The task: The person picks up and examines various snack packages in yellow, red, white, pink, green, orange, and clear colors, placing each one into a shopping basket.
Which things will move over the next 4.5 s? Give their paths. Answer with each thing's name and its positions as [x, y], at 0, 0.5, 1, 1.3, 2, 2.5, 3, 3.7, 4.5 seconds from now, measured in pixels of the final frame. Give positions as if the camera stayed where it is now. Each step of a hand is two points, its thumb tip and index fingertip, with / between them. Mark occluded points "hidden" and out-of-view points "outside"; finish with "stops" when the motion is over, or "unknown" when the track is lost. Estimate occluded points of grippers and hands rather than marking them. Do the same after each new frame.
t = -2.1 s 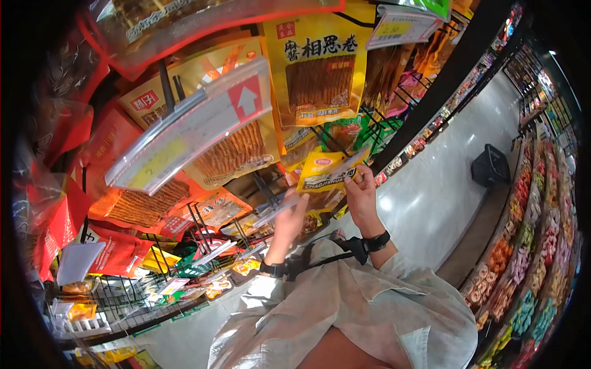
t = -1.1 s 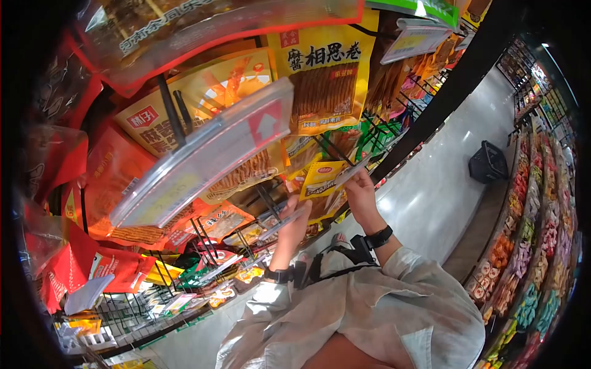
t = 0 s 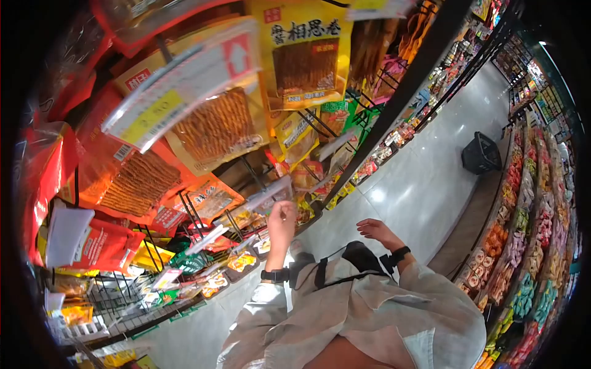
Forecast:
left hand: [292, 208]/[291, 204] [326, 259]/[328, 262] [351, 240]/[349, 241] [353, 213]/[351, 216] [398, 277]/[399, 277] [436, 272]/[431, 274] [432, 297]/[430, 299] [426, 304]/[421, 304] [410, 313]/[411, 311]
right hand: [363, 228]/[359, 226] [404, 239]/[402, 238] [429, 252]/[427, 253] [440, 218]/[437, 219] [410, 178]/[408, 179] [463, 263]/[455, 269] [465, 304]/[457, 306] [460, 303]/[455, 306] [412, 235]/[406, 234]

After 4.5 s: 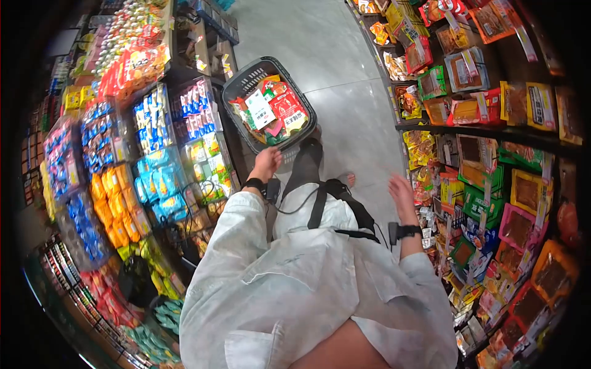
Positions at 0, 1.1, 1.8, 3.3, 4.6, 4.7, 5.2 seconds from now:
red crown-topped snack packet: [289, 110] [283, 104] [367, 89] [443, 46] outside outside outside
left hand: [276, 148]/[278, 150] [278, 110]/[279, 112] [350, 84]/[355, 89] [431, 37]/[426, 34] outside outside outside
right hand: [396, 181]/[394, 178] [390, 242]/[388, 246] [407, 147]/[423, 136] [452, 58]/[451, 54] outside outside outside

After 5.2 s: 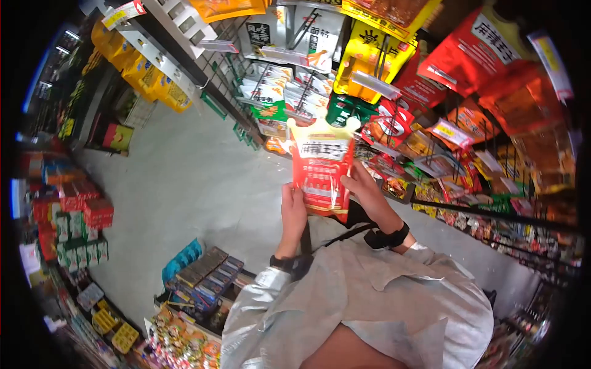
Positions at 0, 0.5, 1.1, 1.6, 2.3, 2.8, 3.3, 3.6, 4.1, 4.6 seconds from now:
red crown-topped snack packet: [322, 169] [390, 200] [430, 155] [421, 144] [414, 147] [417, 144] [428, 114] [423, 96] stops
left hand: [303, 188]/[306, 184] [375, 249]/[383, 216] [408, 174]/[408, 153] [408, 146]/[403, 138] [398, 142]/[392, 140] [398, 143]/[390, 141] [411, 119]/[406, 122] [404, 92]/[399, 95] [407, 108]/[409, 95] [352, 163]/[354, 163]
right hand: [347, 175]/[341, 161] [390, 192]/[376, 190] [444, 162]/[443, 154] [438, 150]/[437, 142] [434, 151]/[434, 142] [436, 150]/[435, 141] [439, 132]/[441, 123] [439, 148]/[436, 142] [431, 214]/[431, 210] [300, 263]/[297, 263]

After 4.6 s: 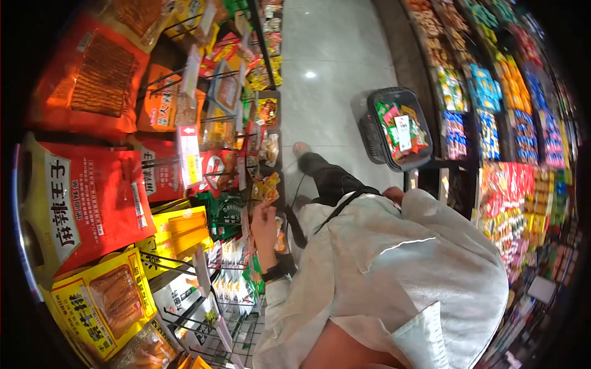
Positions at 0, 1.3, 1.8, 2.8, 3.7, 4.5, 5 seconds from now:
white snack packet: [403, 133] [403, 133] [401, 129] [406, 136] [402, 140] [389, 88] [338, 57]
left hand: [271, 209]/[269, 205] [352, 229]/[351, 231] [383, 237]/[383, 240] [338, 242]/[338, 243] [370, 242]/[375, 243] [343, 212]/[342, 214] [313, 110]/[302, 107]
right hand: [381, 195]/[381, 197] [409, 128]/[407, 131] [400, 119]/[399, 114] [409, 147]/[407, 146] [391, 129]/[393, 128] [405, 87]/[403, 83] [357, 51]/[343, 47]

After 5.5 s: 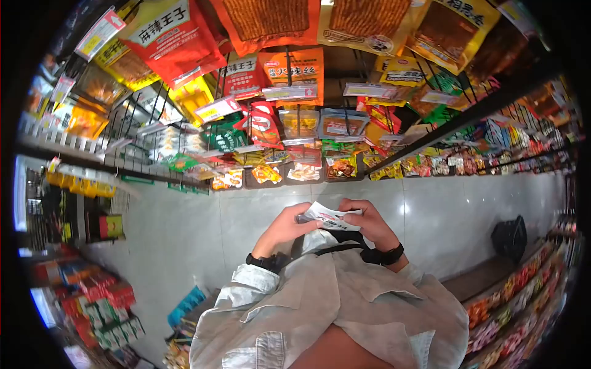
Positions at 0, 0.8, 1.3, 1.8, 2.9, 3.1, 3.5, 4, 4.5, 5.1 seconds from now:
white snack packet: [331, 218] [321, 225] [235, 251] [194, 257] [137, 201] [141, 204] [142, 174] [147, 148] [152, 120] [157, 111]
left hand: [320, 225]/[321, 214] [312, 245]/[306, 233] [224, 264]/[223, 257] [192, 268]/[192, 264] [130, 217]/[134, 214] [135, 217]/[140, 214] [130, 186]/[136, 185] [133, 161]/[139, 158] [141, 136]/[147, 139] [157, 167]/[161, 165]
right hand: [345, 219]/[341, 218] [337, 200]/[326, 202] [242, 230]/[234, 229] [178, 238]/[179, 238] [132, 182]/[134, 180] [137, 187]/[139, 184] [135, 159]/[138, 155] [142, 136]/[143, 134] [147, 121]/[155, 111] [229, 212]/[229, 210]

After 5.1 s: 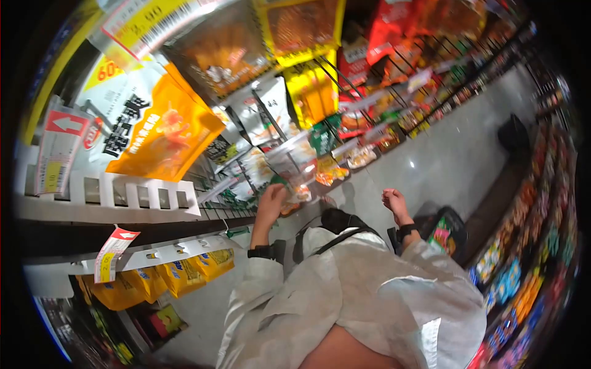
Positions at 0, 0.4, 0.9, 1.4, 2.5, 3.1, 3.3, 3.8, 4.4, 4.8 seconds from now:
pink snack packet: hidden [441, 236] [441, 236] [441, 236] [441, 236] [443, 237] [443, 238] [451, 240] [493, 188] [486, 140]
left hand: [283, 191]/[283, 188] [277, 273]/[275, 274] [284, 265]/[285, 266] [353, 217]/[352, 220] [372, 167]/[373, 172] [403, 227]/[394, 225] [408, 237]/[399, 236] [397, 228]/[391, 228] [433, 167]/[430, 170] [480, 131]/[481, 132]
right hand: [385, 195]/[383, 194] [384, 289]/[382, 290] [390, 294]/[388, 296] [428, 282]/[428, 282] [436, 247]/[433, 250] [440, 226]/[438, 230] [439, 225]/[439, 232] [453, 234]/[448, 238] [495, 191]/[495, 189] [493, 170]/[492, 161]

